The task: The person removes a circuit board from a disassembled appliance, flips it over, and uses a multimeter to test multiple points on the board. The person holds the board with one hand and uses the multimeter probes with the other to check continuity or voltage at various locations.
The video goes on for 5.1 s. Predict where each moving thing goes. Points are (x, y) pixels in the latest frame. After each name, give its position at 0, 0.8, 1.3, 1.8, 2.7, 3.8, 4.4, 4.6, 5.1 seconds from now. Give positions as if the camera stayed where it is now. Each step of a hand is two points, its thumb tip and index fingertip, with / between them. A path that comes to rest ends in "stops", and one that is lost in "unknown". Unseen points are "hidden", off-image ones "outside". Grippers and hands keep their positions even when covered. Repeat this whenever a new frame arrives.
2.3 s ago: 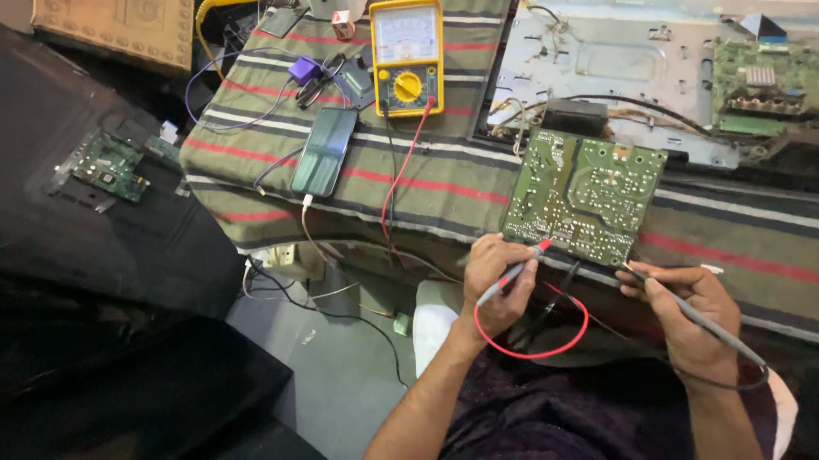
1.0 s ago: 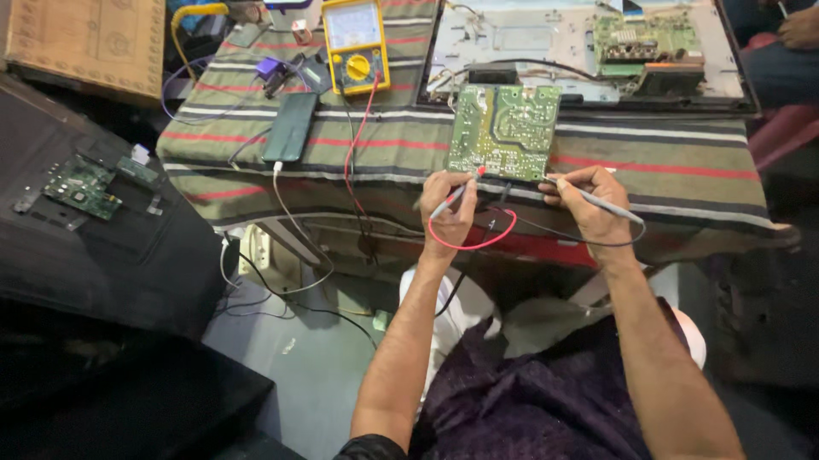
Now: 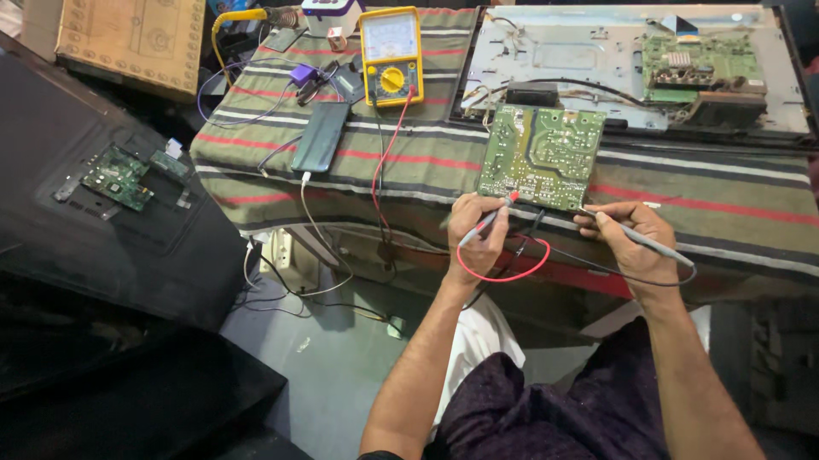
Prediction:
left hand: (504, 207)/(502, 202) (505, 207)/(501, 202) (503, 215)/(501, 208) (506, 214)/(504, 208) (505, 216)/(503, 210) (505, 215)/(503, 210) (508, 217)/(504, 212) (512, 223)/(510, 216) (519, 225)/(518, 214)

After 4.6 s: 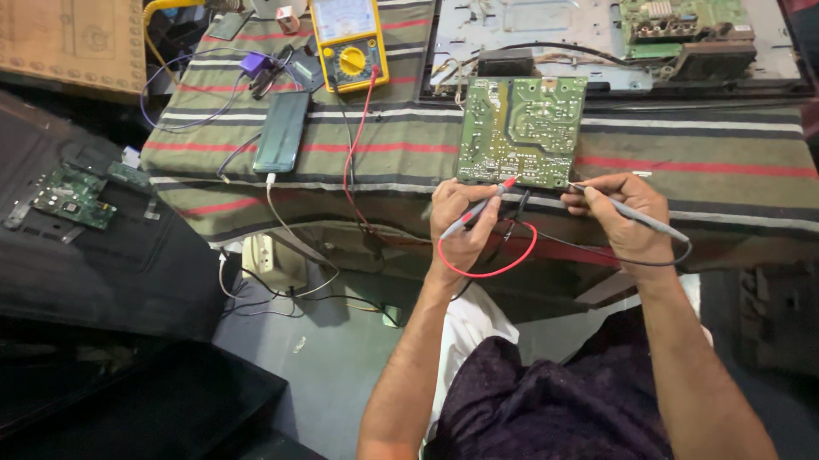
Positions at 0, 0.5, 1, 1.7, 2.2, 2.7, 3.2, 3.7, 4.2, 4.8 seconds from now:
grey test probe with red tip and red lead: (475, 211) (480, 211) (484, 208) (487, 205) (487, 206) (487, 206) (485, 206) (486, 207) (490, 215) (487, 224)
grey test probe with black lead: (633, 215) (632, 216) (634, 214) (636, 210) (635, 210) (635, 211) (635, 212) (634, 214) (641, 221) (655, 239)
left hand: (495, 200)/(492, 193) (503, 201)/(500, 190) (505, 198)/(504, 188) (507, 199)/(506, 188) (506, 198)/(504, 188) (507, 198)/(506, 187) (505, 198)/(505, 187) (505, 200)/(505, 189) (511, 206)/(510, 193) (506, 211)/(503, 199)
right hand: (590, 187)/(585, 182) (588, 189)/(583, 184) (592, 189)/(588, 185) (598, 187)/(592, 184) (596, 186)/(590, 183) (597, 187)/(591, 184) (595, 187)/(591, 184) (593, 189)/(587, 184) (601, 198)/(595, 192) (614, 213)/(606, 207)

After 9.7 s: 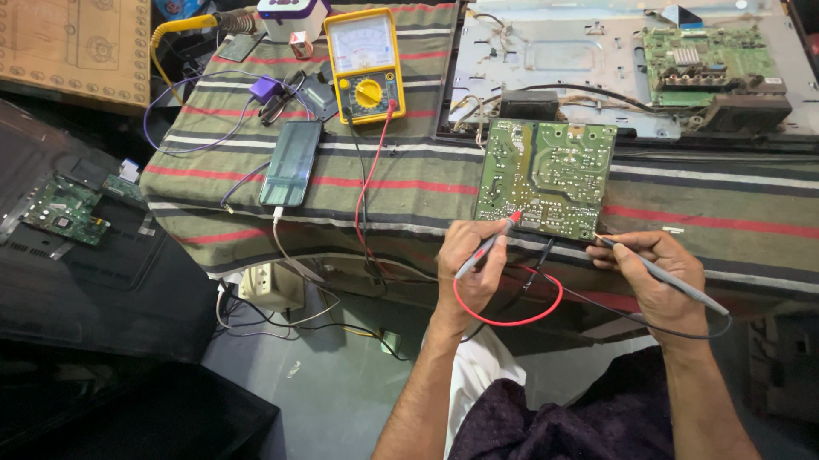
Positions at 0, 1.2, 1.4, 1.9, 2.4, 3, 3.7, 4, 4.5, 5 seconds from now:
left hand: (500, 238)/(502, 226) (502, 233)/(503, 222) (503, 232)/(504, 220) (504, 231)/(505, 218) (500, 231)/(501, 219) (496, 230)/(499, 219) (498, 230)/(499, 217) (501, 229)/(502, 217) (502, 227)/(503, 216) (501, 225)/(499, 208)

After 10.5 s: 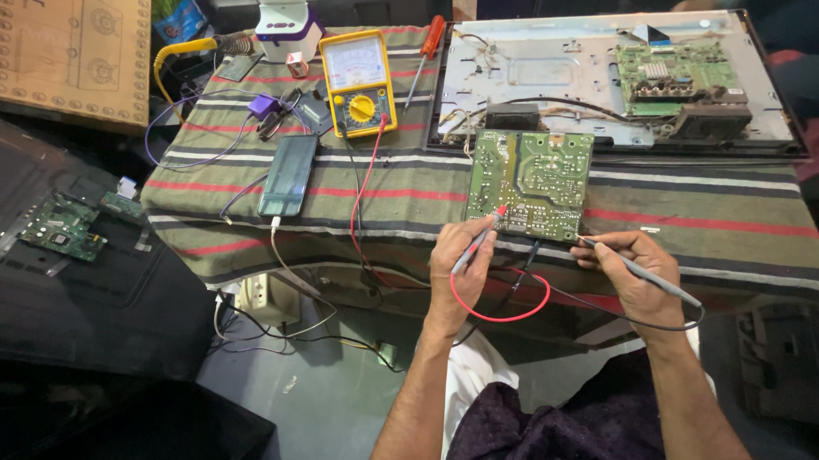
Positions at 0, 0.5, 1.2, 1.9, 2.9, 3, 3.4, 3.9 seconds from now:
grey test probe with red tip and red lead: (479, 240) (478, 240) (478, 239) (477, 242) (478, 242) (478, 241) (465, 167) (466, 166)
left hand: (492, 235)/(490, 218) (492, 236)/(490, 218) (493, 234)/(491, 215) (492, 235)/(490, 218) (493, 235)/(491, 217) (491, 236)/(491, 218) (477, 163)/(473, 148) (482, 159)/(477, 146)

